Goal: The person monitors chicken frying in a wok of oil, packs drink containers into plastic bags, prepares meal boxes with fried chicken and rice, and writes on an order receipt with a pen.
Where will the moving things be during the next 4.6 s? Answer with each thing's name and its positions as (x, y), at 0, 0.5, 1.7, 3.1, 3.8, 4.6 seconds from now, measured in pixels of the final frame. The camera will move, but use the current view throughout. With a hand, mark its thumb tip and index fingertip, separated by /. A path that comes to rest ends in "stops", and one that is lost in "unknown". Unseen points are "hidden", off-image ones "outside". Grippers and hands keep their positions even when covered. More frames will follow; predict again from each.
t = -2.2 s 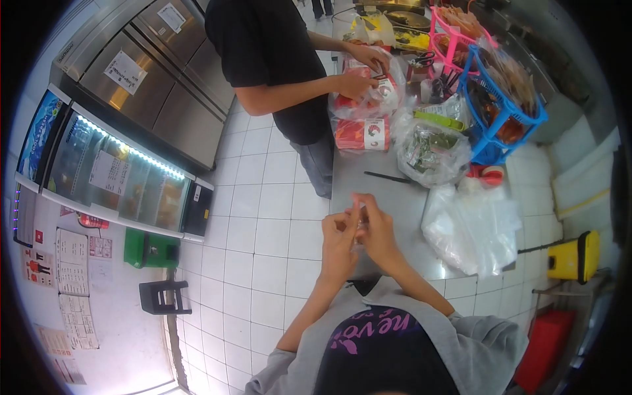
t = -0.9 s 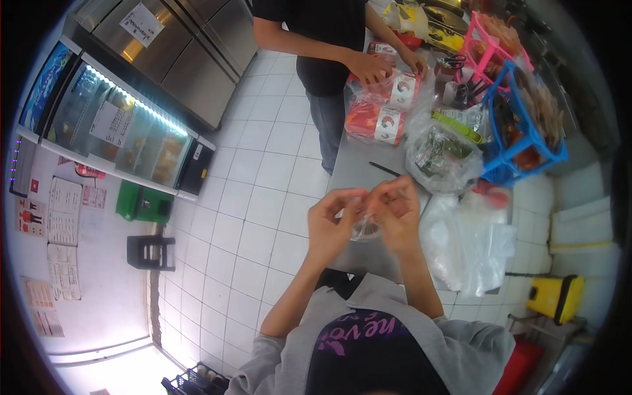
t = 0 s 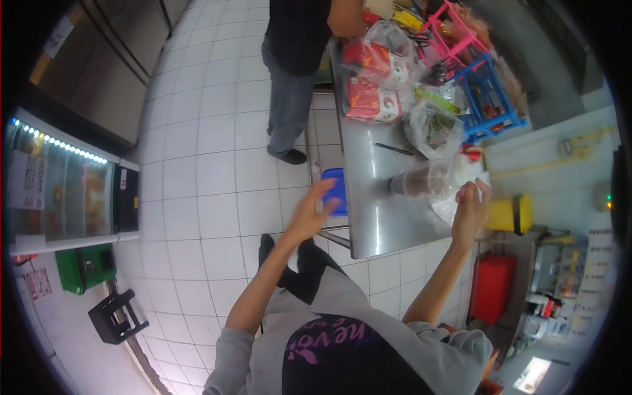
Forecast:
long white receipt: hidden hidden hidden (264, 113) (409, 107) (374, 143)
left hand: (336, 201)/(330, 175) (425, 188)/(420, 159) (268, 212)/(250, 197) (251, 168)/(250, 152) (353, 116)/(354, 124) (366, 130)/(376, 108)
right hand: (468, 186)/(474, 178) (466, 169)/(471, 162) (279, 201)/(281, 194) (294, 76)/(320, 57) (458, 105)/(463, 92) (393, 126)/(399, 118)

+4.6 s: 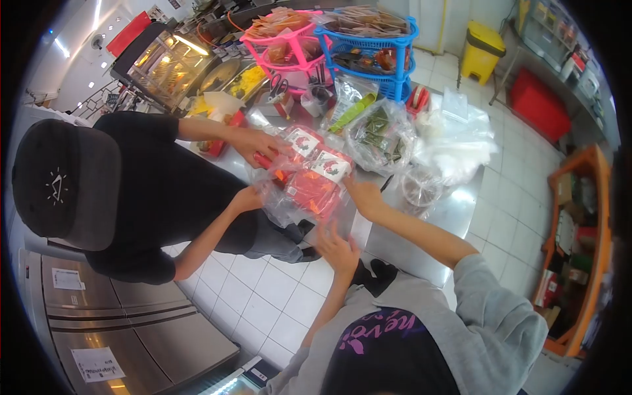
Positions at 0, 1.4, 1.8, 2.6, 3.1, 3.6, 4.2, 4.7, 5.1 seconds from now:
white order receipt: hidden hidden hidden hidden (196, 121) (196, 121) (184, 109) (188, 92) (188, 88)
left hand: (347, 231)/(331, 217) (342, 235)/(321, 215) (265, 327)/(249, 322) (209, 309)/(210, 309) (194, 283)/(195, 285) (166, 134)/(172, 125) (179, 110)/(176, 94) (184, 95)/(186, 79) (181, 87)/(186, 78)
right hand: (355, 192)/(351, 181) (376, 205)/(370, 181) (381, 208)/(376, 183) (298, 285)/(311, 280) (202, 210)/(204, 211) (190, 126)/(196, 115) (164, 132)/(175, 118) (165, 112)/(170, 107) (156, 118)/(158, 117)

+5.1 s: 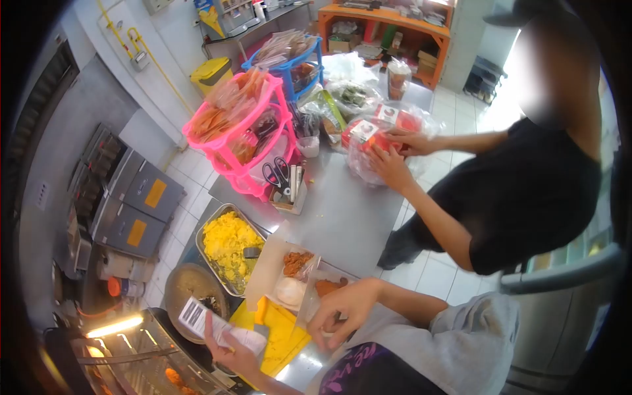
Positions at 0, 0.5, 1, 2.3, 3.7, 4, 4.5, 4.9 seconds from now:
white order receipt: (222, 329) (406, 298) hidden (406, 139) (524, 323) (485, 371) (334, 380) (297, 369)
black pen: hidden hidden hidden (400, 112) (513, 271) (475, 325) (373, 340) (336, 349)
left hand: (224, 331)/(208, 313) (419, 318)/(428, 302) (395, 338)/(386, 337) (412, 127)/(401, 119) (546, 296)/(539, 330) (515, 347)/(495, 387) (352, 388)/(306, 394) (308, 383)/(277, 372)
right hand: (334, 347)/(325, 347) (447, 344)/(439, 344) (529, 222)/(524, 225) (411, 115)/(408, 113) (519, 274)/(517, 283) (482, 328)/(485, 331) (363, 348)/(362, 362) (323, 352)/(313, 351)

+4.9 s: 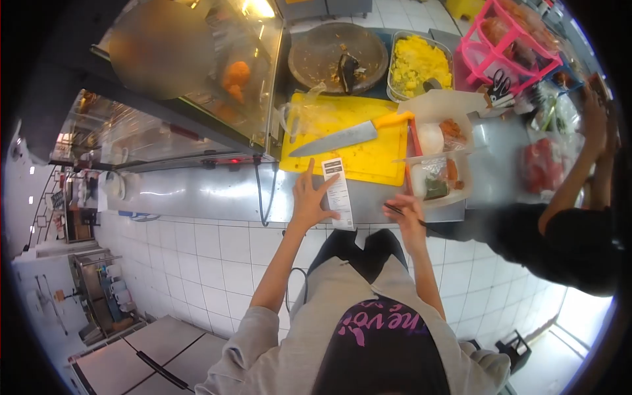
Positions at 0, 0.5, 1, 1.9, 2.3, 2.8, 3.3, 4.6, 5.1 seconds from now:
black pen: (407, 216) (361, 211) (363, 211) (365, 217) (368, 211) (452, 204) (507, 159) (467, 126) (462, 127)
clear packet of greens and sauce: (436, 183) (436, 183) (436, 183) (436, 183) (436, 183) (436, 183) (436, 183) (445, 136) (446, 135)
right hand: (406, 204)/(398, 194) (343, 199)/(345, 189) (345, 199)/(345, 191) (346, 206)/(342, 200) (348, 200)/(347, 194) (436, 178)/(417, 175) (498, 151)/(507, 145) (468, 145)/(466, 128) (465, 146)/(461, 132)

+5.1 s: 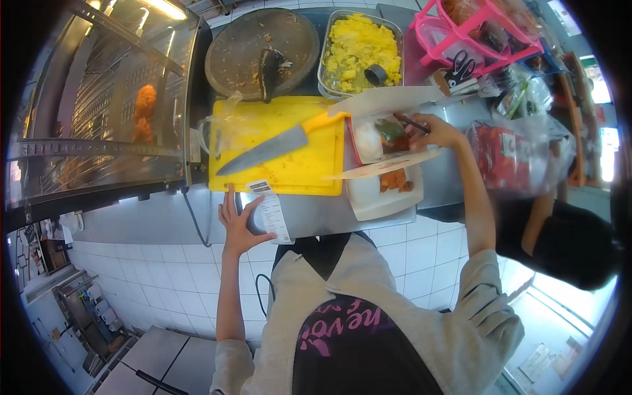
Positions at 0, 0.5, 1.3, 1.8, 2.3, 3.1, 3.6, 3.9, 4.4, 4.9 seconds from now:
white order receipt: (271, 212) (271, 212) (270, 214) (269, 213) (269, 214) (273, 217) (265, 195) (286, 120) stops
black pen: (412, 123) (407, 116) (412, 99) (506, 123) (455, 107) (411, 194) (353, 199) (356, 199) (408, 198) (396, 122)
clear packet of greens and sauce: (391, 133) (381, 133) (395, 129) (456, 122) (428, 123) hidden hidden hidden hidden hidden
paper-wrapped rice ball: (366, 140) (366, 140) (366, 140) (366, 140) (366, 140) (366, 140) (366, 140) (366, 140) (377, 139) (336, 169)
paper-wrapped rice ball: (364, 192) (364, 192) (364, 192) (364, 192) (364, 192) (364, 192) (363, 187) (362, 197) (394, 208) (395, 137)
left hand: (274, 235)/(261, 199) (275, 235)/(261, 198) (276, 233)/(260, 197) (279, 232)/(260, 198) (279, 232)/(260, 197) (278, 228)/(263, 198) (264, 199)/(259, 188) (357, 136)/(362, 117) (364, 155)/(372, 121) (335, 203)/(329, 144)
right hand: (414, 146)/(410, 129) (403, 133)/(400, 116) (411, 125)/(417, 118) (469, 131)/(480, 117) (440, 127)/(443, 111) (408, 208)/(411, 192) (369, 201)/(361, 176) (372, 199)/(360, 175) (410, 229)/(394, 178) (418, 152)/(391, 112)

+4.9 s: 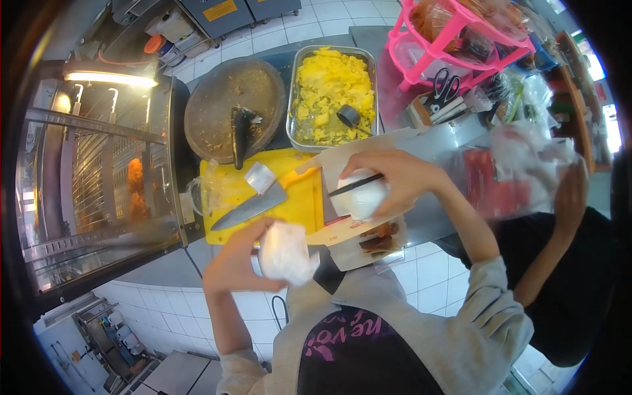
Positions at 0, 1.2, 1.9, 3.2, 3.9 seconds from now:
white order receipt: (260, 178) (260, 178) (261, 202) (277, 325) (287, 269)
black pen: (357, 185) (411, 251) (395, 265) (280, 309) (276, 245)
paper-wrapped rice ball: (286, 253) (348, 242) stops
paper-wrapped rice ball: (361, 195) (343, 186) stops
left hand: (287, 283)/(284, 223) (311, 279)/(310, 262) (258, 208)/(250, 190) (269, 326)/(269, 303) (283, 284)/(284, 267)
right hand: (381, 215)/(350, 174) (400, 262)/(407, 249) (390, 267)/(398, 256) (284, 322)/(284, 310) (287, 251)/(284, 240)

